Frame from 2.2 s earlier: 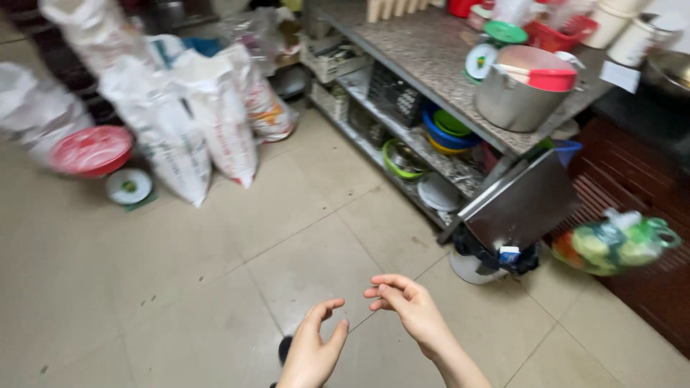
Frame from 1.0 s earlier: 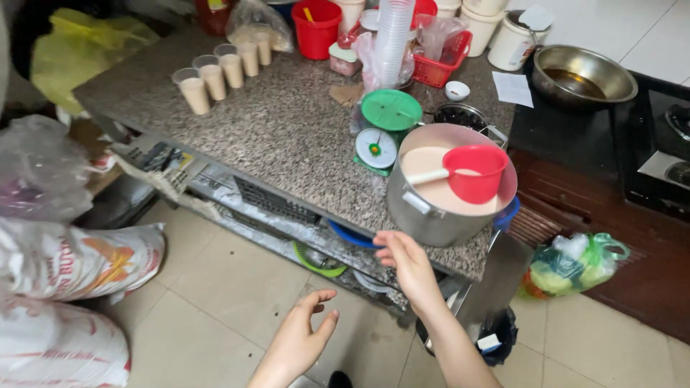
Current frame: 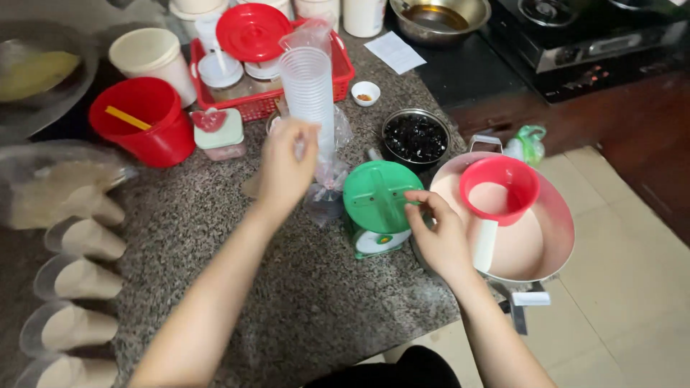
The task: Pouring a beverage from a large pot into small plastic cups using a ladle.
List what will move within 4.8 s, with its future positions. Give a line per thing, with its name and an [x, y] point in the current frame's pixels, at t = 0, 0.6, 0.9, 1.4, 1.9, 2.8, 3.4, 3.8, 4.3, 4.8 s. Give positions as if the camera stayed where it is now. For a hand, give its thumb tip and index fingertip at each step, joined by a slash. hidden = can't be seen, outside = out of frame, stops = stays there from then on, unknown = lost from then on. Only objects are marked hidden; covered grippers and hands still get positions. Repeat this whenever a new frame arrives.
red ladle with white handle: [497, 196] [483, 189] [488, 196] [489, 194] [476, 211] [522, 155] [497, 147] [492, 148] [492, 154] [490, 157]
clear plastic cup: [305, 67] [292, 71] [282, 28] [396, 147] [403, 172] [413, 176] [416, 179] [413, 179] stops
left hand: [312, 138]/[314, 128] [316, 80]/[256, 34] [308, 40]/outside [415, 173]/[369, 97] [419, 194]/[380, 128] [415, 208]/[401, 160] [422, 208]/[408, 159] [415, 210]/[404, 161] [406, 212]/[394, 163] [404, 211]/[386, 160]
right hand: [408, 209]/[407, 198] [445, 228]/[466, 216] [463, 246]/[494, 231] [488, 232]/[492, 240] [486, 256]/[490, 244] [560, 234]/[548, 218] [534, 230]/[543, 197] [529, 225]/[542, 192] [530, 225]/[544, 189] [529, 223]/[544, 187]

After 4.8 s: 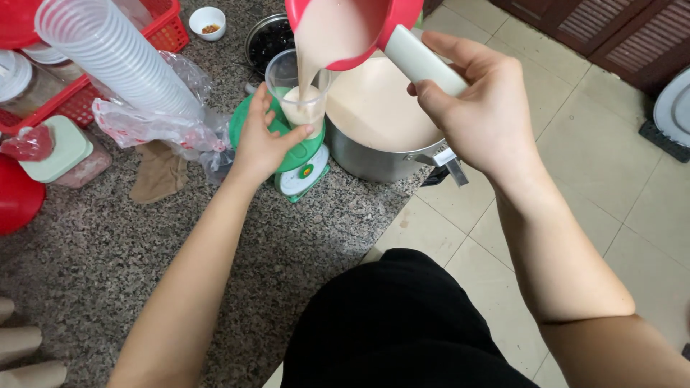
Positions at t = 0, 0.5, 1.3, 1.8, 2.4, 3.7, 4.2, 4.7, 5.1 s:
red ladle with white handle: [360, 26] [361, 28] [354, 33] [354, 32] [351, 35] [382, 75] [356, 103] [343, 98] [353, 89]
clear plastic cup: [299, 92] [301, 92] [302, 93] [302, 93] [302, 93] [292, 99] [166, 191] [175, 236] [189, 222]
left hand: [309, 131]/[265, 83] [312, 131]/[266, 82] [313, 134]/[269, 83] [312, 136]/[263, 88] [312, 135]/[261, 89] [319, 109]/[229, 46] [202, 181]/[79, 168] [201, 229]/[118, 226] [163, 140]/[50, 134]
right hand: [422, 86]/[424, 36] [423, 86]/[427, 34] [419, 89]/[420, 36] [418, 88]/[422, 36] [418, 88]/[418, 35] [387, 118]/[391, 104] [355, 120]/[352, 125] [341, 127]/[345, 127] [353, 118]/[353, 111]

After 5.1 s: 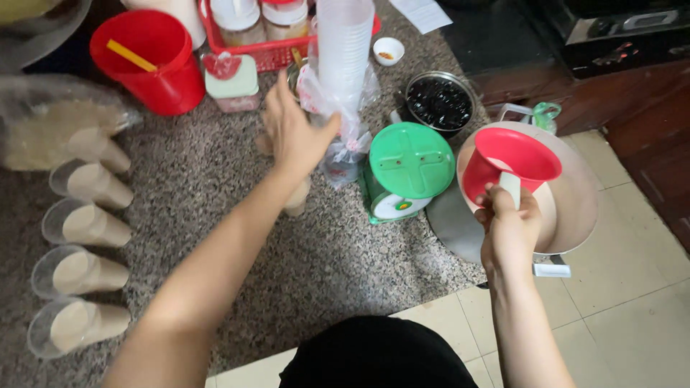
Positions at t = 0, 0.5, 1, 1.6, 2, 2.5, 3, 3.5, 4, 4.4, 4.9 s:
red ladle with white handle: [511, 166] [538, 167] [563, 168] [581, 109] [573, 107] [566, 102] [564, 95] [554, 111] [567, 180] [510, 187] [595, 149]
clear plastic cup: hidden [360, 17] [488, 23] [474, 138] [475, 136] [466, 140] [463, 148] stops
left hand: [337, 116]/[277, 70] [381, 30]/outside [490, 51]/outside [486, 164]/[454, 113] [490, 162]/[455, 110] [467, 176]/[437, 121] [443, 185]/[416, 139] [440, 187]/[414, 141] [432, 186]/[412, 143] stops
right hand: [496, 188]/[497, 182] [517, 196]/[523, 187] [539, 215]/[542, 201] [571, 226]/[596, 180] [559, 228]/[589, 179] [555, 227]/[581, 179] [555, 229]/[583, 180] [560, 234]/[584, 190] [549, 238]/[565, 200] [538, 233]/[534, 212] [627, 234]/[627, 197]

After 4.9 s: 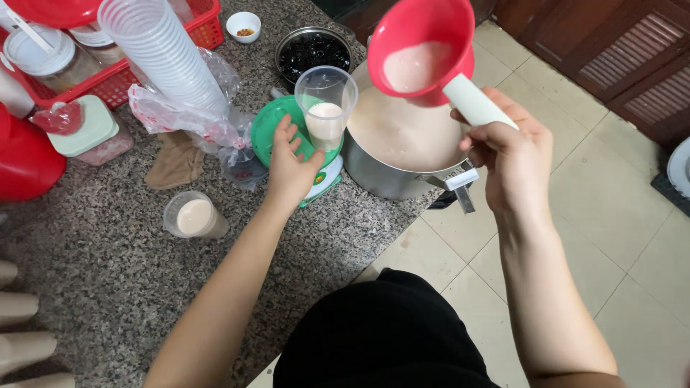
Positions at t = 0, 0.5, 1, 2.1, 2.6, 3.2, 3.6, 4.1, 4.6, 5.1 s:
red ladle with white handle: [425, 57] [399, 43] [393, 46] [388, 51] [387, 51] [382, 52] [380, 53] [378, 54] [377, 55] [417, 54]
left hand: [323, 152]/[286, 116] [320, 151]/[283, 116] [321, 153]/[285, 117] [321, 155]/[283, 116] [321, 156]/[284, 117] [322, 156]/[284, 117] [321, 156]/[284, 117] [323, 155]/[285, 116] [323, 155]/[285, 116] [334, 141]/[277, 93]
right hand: [483, 130]/[473, 92] [468, 131]/[468, 70] [458, 135]/[459, 76] [452, 136]/[451, 79] [450, 136]/[449, 78] [446, 134]/[446, 79] [443, 136]/[443, 81] [443, 136]/[441, 83] [444, 141]/[443, 84] [494, 114]/[498, 67]

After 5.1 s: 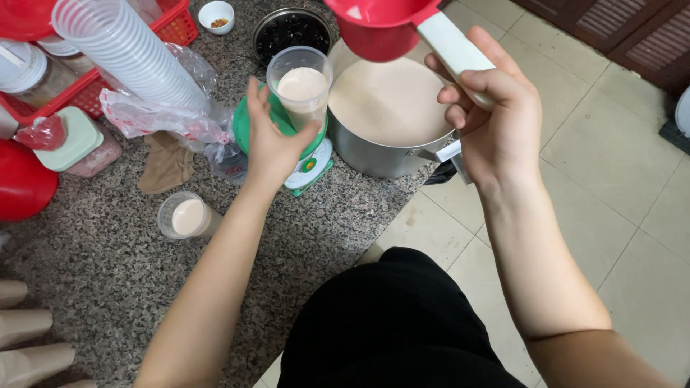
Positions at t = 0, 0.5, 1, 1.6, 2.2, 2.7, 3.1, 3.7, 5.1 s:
red ladle with white handle: [388, 22] [402, 72] [377, 46] [359, 55] [381, 43] [413, 23] [393, 51] [375, 94] outside
clear plastic cup: [301, 87] [306, 91] [221, 162] [224, 231] [219, 212] stops
clear plastic cup: [89, 14] hidden hidden hidden hidden [116, 11] outside [293, 81] [309, 81]
left hand: [317, 124]/[252, 79] [327, 98]/[255, 20] [253, 158]/[160, 102] [258, 234]/[200, 200] [184, 90]/[118, 63] [153, 23]/[66, 2] outside [317, 101]/[261, 57] [334, 103]/[285, 65]
right hand: [473, 79]/[476, 27] [434, 86]/[430, 73] [394, 84]/[397, 65] [375, 86]/[382, 73] [399, 85]/[403, 69] [432, 78]/[435, 57] [421, 98]/[421, 66] [405, 116]/[403, 101] [437, 79]/[438, 35]

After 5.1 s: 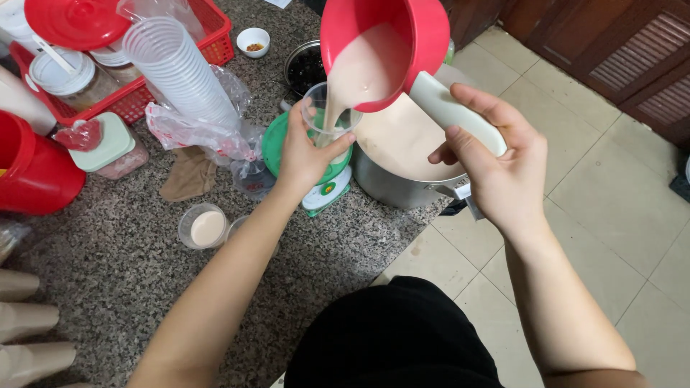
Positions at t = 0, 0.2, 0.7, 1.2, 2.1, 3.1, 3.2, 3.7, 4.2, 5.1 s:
red ladle with white handle: [390, 56] [391, 55] [391, 55] [391, 55] [377, 59] [353, 63] [351, 66] [415, 91] [401, 132] [382, 65]
left hand: [352, 138]/[308, 100] [350, 143]/[308, 101] [345, 157]/[307, 114] [344, 157]/[311, 116] [335, 158]/[300, 118] [336, 160]/[301, 120] [336, 160]/[301, 121] [338, 164]/[306, 124] stops
right hand: [454, 129]/[456, 90] [453, 129]/[457, 89] [454, 128]/[456, 88] [449, 131]/[451, 91] [436, 143]/[436, 104] [433, 166]/[473, 91] [431, 164]/[475, 92] [456, 126]/[476, 93] [426, 158]/[431, 129] [456, 131]/[481, 75]

